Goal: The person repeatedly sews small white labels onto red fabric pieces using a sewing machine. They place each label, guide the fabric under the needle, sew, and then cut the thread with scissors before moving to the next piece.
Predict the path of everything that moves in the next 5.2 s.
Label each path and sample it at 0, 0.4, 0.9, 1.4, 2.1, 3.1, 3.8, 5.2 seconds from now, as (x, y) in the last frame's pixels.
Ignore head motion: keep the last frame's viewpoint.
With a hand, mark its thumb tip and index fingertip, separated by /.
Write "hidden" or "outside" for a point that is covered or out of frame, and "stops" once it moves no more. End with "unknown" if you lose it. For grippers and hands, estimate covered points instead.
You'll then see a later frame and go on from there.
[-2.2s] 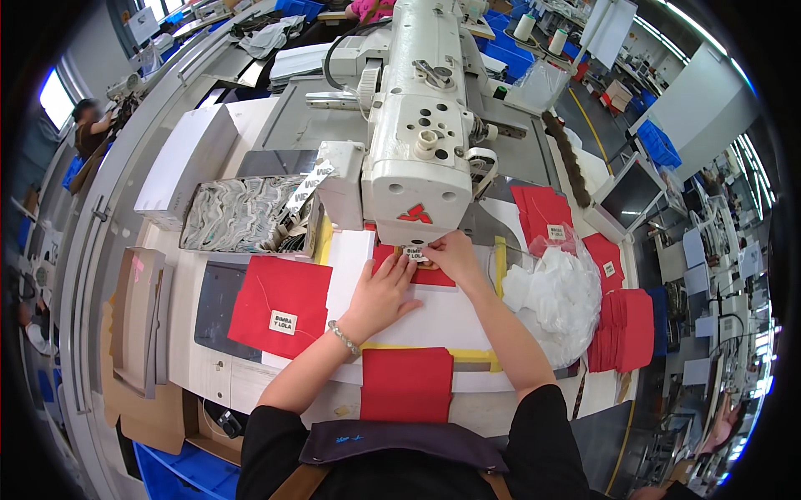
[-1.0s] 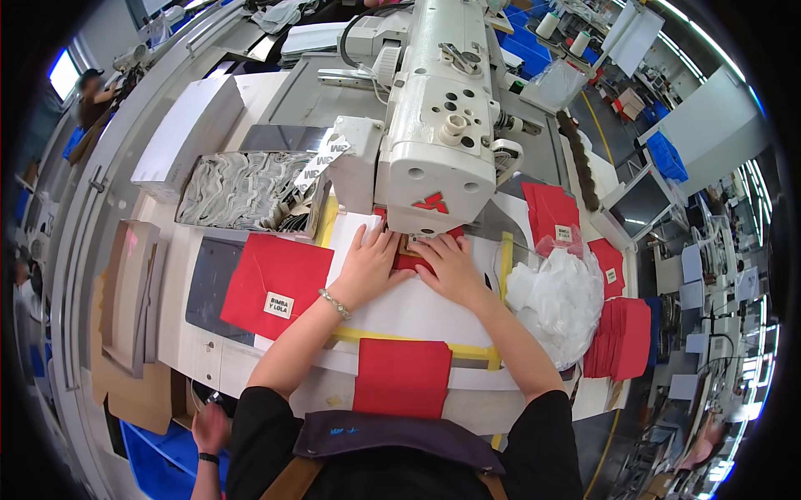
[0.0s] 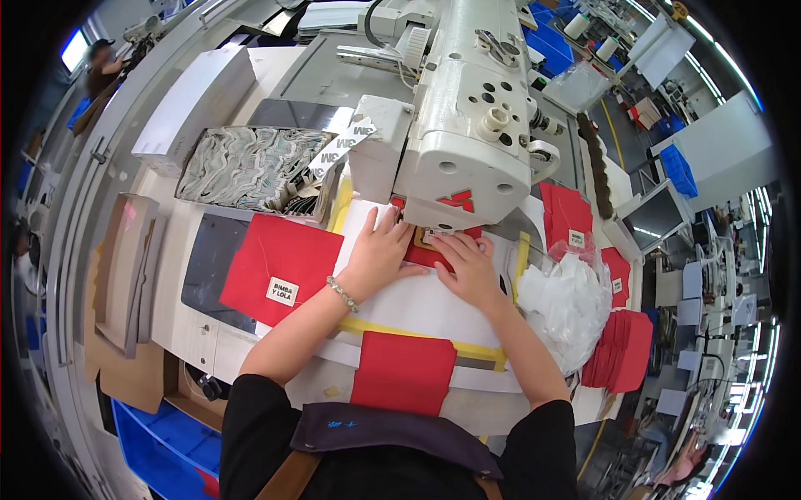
red fabric piece: (423, 252) (423, 254) (419, 244) (421, 239) (397, 245) (410, 250) (408, 249) (411, 235)
small white label: (429, 235) (431, 237) (427, 231) (419, 232) (408, 232) (423, 237) (414, 236) hidden
left hand: (424, 271)/(410, 220) (425, 274)/(410, 220) (420, 263)/(407, 216) (422, 258)/(406, 212) (390, 260)/(378, 214) (396, 245)/(406, 240) (392, 245)/(402, 238) (383, 232)/(398, 227)
right hand: (438, 266)/(435, 240) (438, 267)/(435, 243) (438, 256)/(436, 236) (440, 255)/(440, 232) (414, 274)/(414, 251) (419, 268)/(422, 251) (416, 266)/(420, 251) (425, 262)/(425, 254)

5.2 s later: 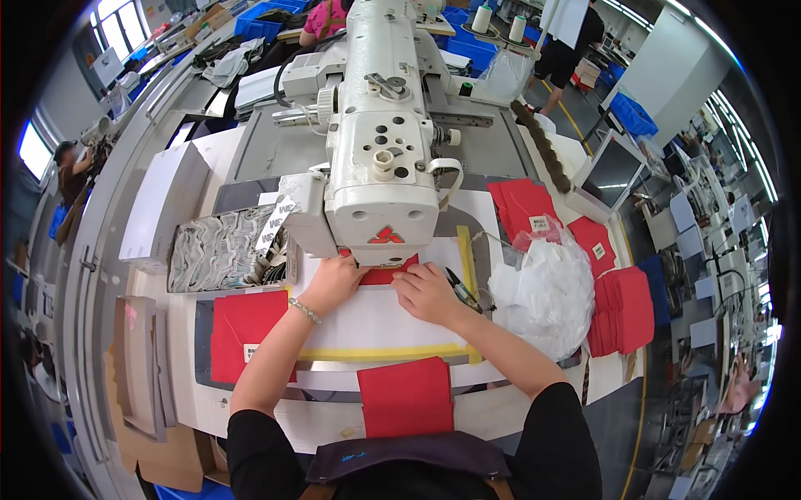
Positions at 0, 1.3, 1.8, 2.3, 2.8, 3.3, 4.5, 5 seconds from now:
red fabric piece: (380, 274) (398, 279) (397, 277) (391, 278) (380, 316) (374, 316) (356, 339) (352, 340)
small white label: hidden (399, 268) (398, 269) (391, 286) (385, 334) (377, 333) (372, 352) (370, 352)
thread snips: (462, 291) (462, 291) (462, 291) (462, 291) (462, 291) (485, 307) (397, 304) (398, 304)
left hand: (357, 278)/(369, 269) (364, 295)/(364, 273) (385, 302)/(381, 293) (368, 314)/(373, 307) (363, 372)/(370, 364) (358, 364)/(358, 360) (369, 394)/(382, 384) (369, 398)/(380, 384)
right hand: (401, 293)/(397, 286) (440, 294)/(435, 288) (434, 287)/(435, 285) (436, 312)/(430, 308) (431, 350)/(431, 343) (480, 310)/(488, 301) (414, 308)/(397, 294) (407, 307)/(400, 295)

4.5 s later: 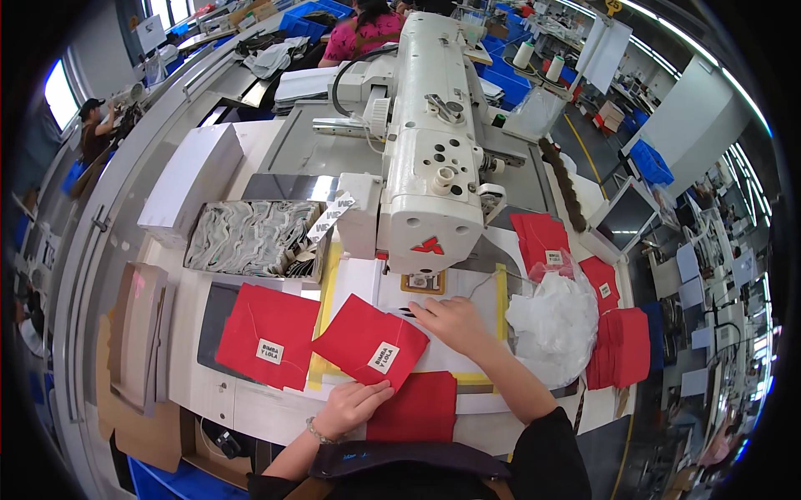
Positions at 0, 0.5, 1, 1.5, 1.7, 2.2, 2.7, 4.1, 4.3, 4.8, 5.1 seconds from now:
red fabric piece: (372, 343) (368, 343) (309, 330) (300, 331) stops
small white label: (384, 357) (383, 357) (304, 350) stops
thread snips: (423, 312) (423, 314) (457, 315) (483, 337) (476, 340) (476, 340) (476, 340) (476, 340) (476, 340) hidden hidden
left hand: (374, 398)/(389, 390) (374, 403)/(388, 389) (306, 372)/(290, 368) (286, 339)/(285, 332) (301, 330)/(303, 325) (393, 352)/(401, 348) (399, 354)/(405, 352) (443, 350)/(442, 348) (441, 344)/(440, 341) (436, 335)/(441, 322) (422, 335)/(430, 306)
right hand: (429, 322)/(416, 306) (422, 319)/(418, 307) (455, 318)/(458, 299) (486, 342)/(495, 322) (506, 356)/(512, 343) (505, 359)/(514, 348) (511, 358)/(520, 357) (468, 357)/(476, 361) (474, 353)/(484, 345) (457, 323)/(453, 316) (444, 322)/(441, 308)

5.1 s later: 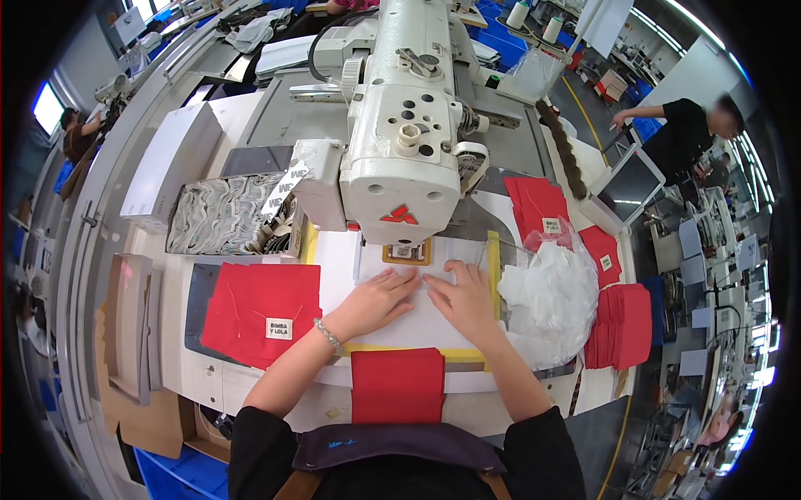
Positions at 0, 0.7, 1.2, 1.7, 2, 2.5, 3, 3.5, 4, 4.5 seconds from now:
thread snips: hidden hidden hidden (471, 312) (480, 318) (481, 307) (493, 301) (495, 314) stops
red fabric piece: (398, 386) (398, 386) (398, 386) (398, 386) (398, 386) (398, 386) (398, 386) (400, 385) (466, 295) (462, 282)
left hand: (409, 309)/(418, 277) (417, 312)/(414, 273) (433, 299)/(420, 255) (423, 296)/(421, 260) (430, 299)/(421, 263) (430, 294)/(425, 263) (417, 374)/(416, 372) (405, 378)/(413, 373) (442, 341)/(460, 314) (417, 308)/(426, 300)
right hand: (433, 294)/(429, 280) (427, 289)/(426, 269) (427, 291)/(427, 272) (478, 321)/(486, 301) (441, 344)/(427, 325) (452, 331)/(451, 322) (477, 323)/(479, 318) (448, 389)/(450, 379) (479, 321)/(492, 283) (474, 307)/(493, 267)

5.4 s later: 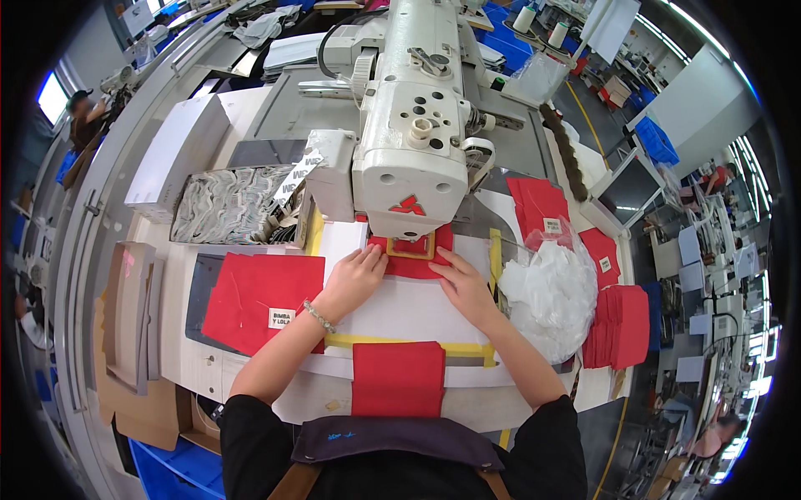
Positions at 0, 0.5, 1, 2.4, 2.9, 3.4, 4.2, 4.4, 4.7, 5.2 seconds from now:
small white label: hidden hidden hidden hidden hidden hidden (318, 250) (390, 316) (401, 320) (394, 302)
small white label: hidden hidden hidden hidden hidden hidden (312, 257) (389, 320) (402, 324) (409, 328)
left hand: (379, 271)/(380, 259) (367, 282)/(364, 265) (367, 283)/(364, 273) (368, 297)/(378, 271) (355, 285)/(361, 267) (284, 239)/(277, 232) (309, 246)/(307, 245) (383, 304)/(382, 301) (394, 309)/(396, 308) (392, 296)/(400, 290)
right hand: (441, 282)/(433, 266) (436, 279)/(429, 265) (440, 281)/(436, 263) (437, 305)/(442, 280) (436, 309)/(443, 279) (437, 309)/(444, 279) (420, 313)/(422, 286) (403, 316)/(403, 295) (412, 321)/(409, 306) (420, 314)/(421, 301)

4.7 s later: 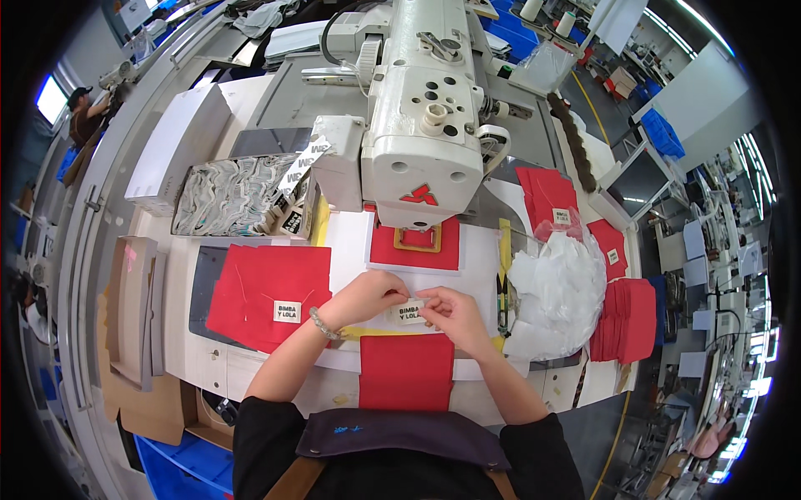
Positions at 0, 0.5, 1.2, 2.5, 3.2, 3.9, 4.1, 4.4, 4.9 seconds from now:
small white label: (409, 311) (402, 293) (415, 275) (422, 240) (422, 238) (421, 239) (420, 238) (416, 240) (413, 239)
left hand: (402, 300)/(404, 299) (400, 287)/(408, 281) (403, 268)/(404, 251) (408, 275)/(412, 242) (412, 283)/(413, 243) (399, 274)/(407, 242) (399, 275)/(406, 243) (398, 274)/(404, 243) (380, 272)/(383, 245)
right hand: (421, 312)/(417, 297) (429, 305)/(430, 292) (425, 276)/(427, 263) (430, 237)/(432, 232) (426, 235)/(430, 233) (444, 258)/(436, 245) (441, 264)/(432, 246) (434, 267)/(427, 244) (423, 266)/(412, 243)

